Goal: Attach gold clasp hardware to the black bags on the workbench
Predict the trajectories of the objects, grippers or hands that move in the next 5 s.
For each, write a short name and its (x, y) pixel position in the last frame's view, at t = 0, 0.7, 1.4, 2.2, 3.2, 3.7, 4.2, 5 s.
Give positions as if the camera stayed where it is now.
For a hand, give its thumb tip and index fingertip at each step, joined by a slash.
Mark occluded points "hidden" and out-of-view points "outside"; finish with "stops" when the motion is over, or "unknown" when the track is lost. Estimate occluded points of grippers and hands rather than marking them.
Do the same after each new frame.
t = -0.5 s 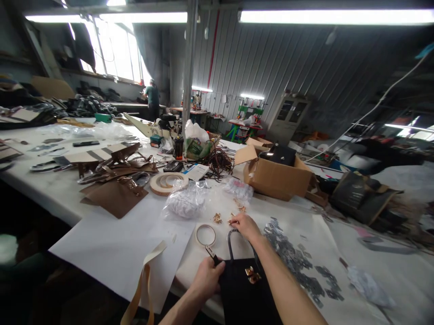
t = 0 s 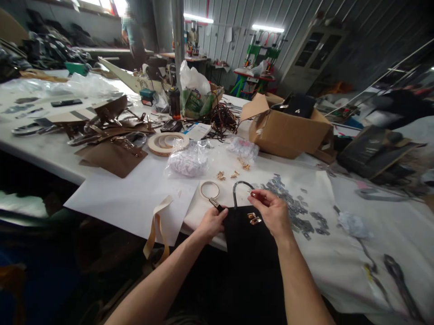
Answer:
black handbag panel with handle and tan backing: (252, 257) (262, 260) (268, 252) (255, 232) (258, 260) (257, 255) (256, 257) (258, 254)
small gold clasp fitting: (252, 192) (236, 218) (234, 220) hidden hidden hidden hidden hidden
small gold clasp fitting: hidden (233, 176) (233, 176) (233, 173) (283, 221) (275, 217) (272, 214) (268, 210)
left hand: (232, 208)/(230, 211) (231, 211)/(231, 210) (232, 216)/(236, 212) (230, 212)/(234, 213) (263, 224)/(259, 219) (279, 205)/(281, 198) unknown
right hand: (249, 196)/(252, 191) (238, 222)/(237, 217) (234, 221)/(235, 221) (233, 174)/(234, 174) (284, 223)/(282, 219) (276, 220)/(273, 216) (274, 217)/(271, 213) (269, 214)/(265, 213)

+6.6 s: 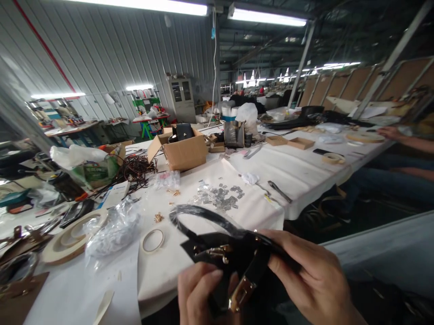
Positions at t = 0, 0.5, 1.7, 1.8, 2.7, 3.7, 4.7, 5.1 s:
black handbag panel with handle and tan backing: (248, 293) (243, 264) (217, 250) (214, 249) (214, 250) (214, 255) stops
square silver backing plate: hidden hidden hidden hidden (202, 206) (185, 234) stops
left hand: (239, 275)/(222, 261) (195, 287)/(203, 279) (195, 236)/(190, 230) stops
right hand: (267, 252)/(256, 239) (213, 319)/(193, 298) (193, 276)/(184, 275) (195, 270)/(188, 272) (201, 207)/(203, 207) (186, 233)/(187, 236) stops

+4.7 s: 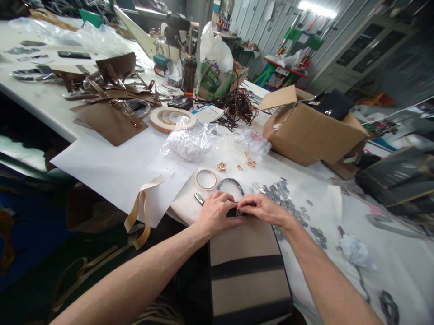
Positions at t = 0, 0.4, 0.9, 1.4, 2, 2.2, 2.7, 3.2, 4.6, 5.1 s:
black handbag panel with handle and tan backing: (246, 257) (246, 257) (246, 257) (245, 256) (249, 248) (250, 246) (250, 247) (249, 258) (248, 263) (248, 248)
small silver backing plate: hidden hidden hidden hidden hidden hidden (285, 188) (297, 201) (258, 213) (259, 214)
left hand: (242, 223)/(239, 208) (244, 222)/(239, 209) (243, 222)/(239, 207) (244, 222)/(240, 208) (242, 218)/(242, 205) (242, 218)/(243, 206) (241, 219)/(242, 205) (266, 222)/(257, 210) (263, 221)/(255, 213) (262, 221)/(258, 211)
right hand: (239, 209)/(238, 213) (240, 209)/(238, 212) (246, 214)/(240, 217) (240, 210)/(237, 210) (268, 204)/(261, 199) (303, 191)/(296, 191) (284, 189)/(285, 192) (297, 202)/(296, 200) (259, 213)/(258, 211) (301, 195)/(296, 196)

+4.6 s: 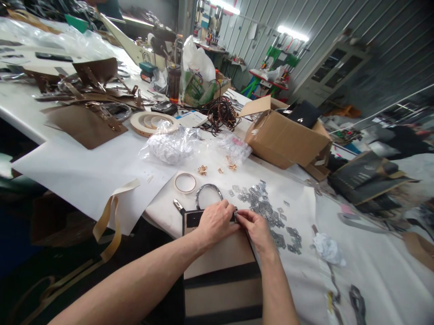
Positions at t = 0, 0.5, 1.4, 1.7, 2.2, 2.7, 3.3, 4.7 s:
black handbag panel with handle and tan backing: (222, 266) (223, 250) (222, 251) (221, 268) (215, 271) (213, 270) (217, 270) (224, 270)
small silver backing plate: hidden hidden (278, 178) (268, 196) (204, 222) (194, 222) (193, 223) hidden
long dark metal hand tool: (359, 308) (359, 308) (359, 308) (359, 308) (359, 308) (359, 308) (359, 308) (324, 255)
left hand: (239, 223)/(232, 215) (238, 222)/(235, 213) (238, 226)/(236, 212) (207, 235)/(216, 213) (195, 229)/(195, 221) (194, 233)/(192, 218) (190, 229)/(194, 219) (236, 243)/(242, 225)
right hand: (236, 215)/(236, 213) (275, 196)/(271, 197) (275, 176)/(278, 181) (269, 197)/(273, 194) (202, 222)/(205, 221) (192, 225)/(195, 225) (194, 222)/(196, 226) (342, 248)/(323, 253)

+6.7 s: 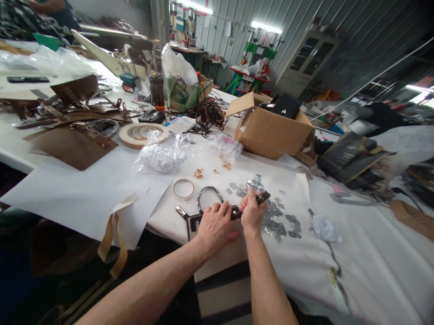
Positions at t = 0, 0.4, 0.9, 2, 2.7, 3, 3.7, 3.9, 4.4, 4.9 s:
long dark metal hand tool: hidden (252, 209) (261, 216) (237, 230) (224, 205) (225, 211) (241, 231) (234, 231) (221, 216) (216, 209)
left hand: (237, 234)/(232, 208) (238, 234)/(232, 208) (237, 235)/(233, 207) (215, 226)/(216, 221) (216, 226)/(215, 222) (217, 226)/(215, 221) (217, 232)/(217, 218) stops

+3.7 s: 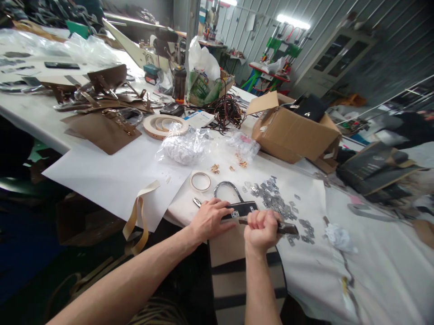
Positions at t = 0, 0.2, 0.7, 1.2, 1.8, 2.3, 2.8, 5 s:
long dark metal hand tool: (268, 226) (260, 225) (250, 209) (246, 202) (268, 224) (235, 237) hidden hidden
left hand: (234, 225)/(234, 213) (234, 226)/(234, 213) (235, 225)/(234, 211) (235, 225)/(233, 211) (231, 232)/(230, 208) (218, 235)/(221, 214) (216, 229)/(221, 211) (144, 185)/(139, 186)
right hand: (270, 210)/(267, 229) (261, 209)/(258, 227) (246, 196)/(248, 213) (237, 190)/(244, 205) (261, 207)/(264, 225) (237, 219)/(235, 236) unknown

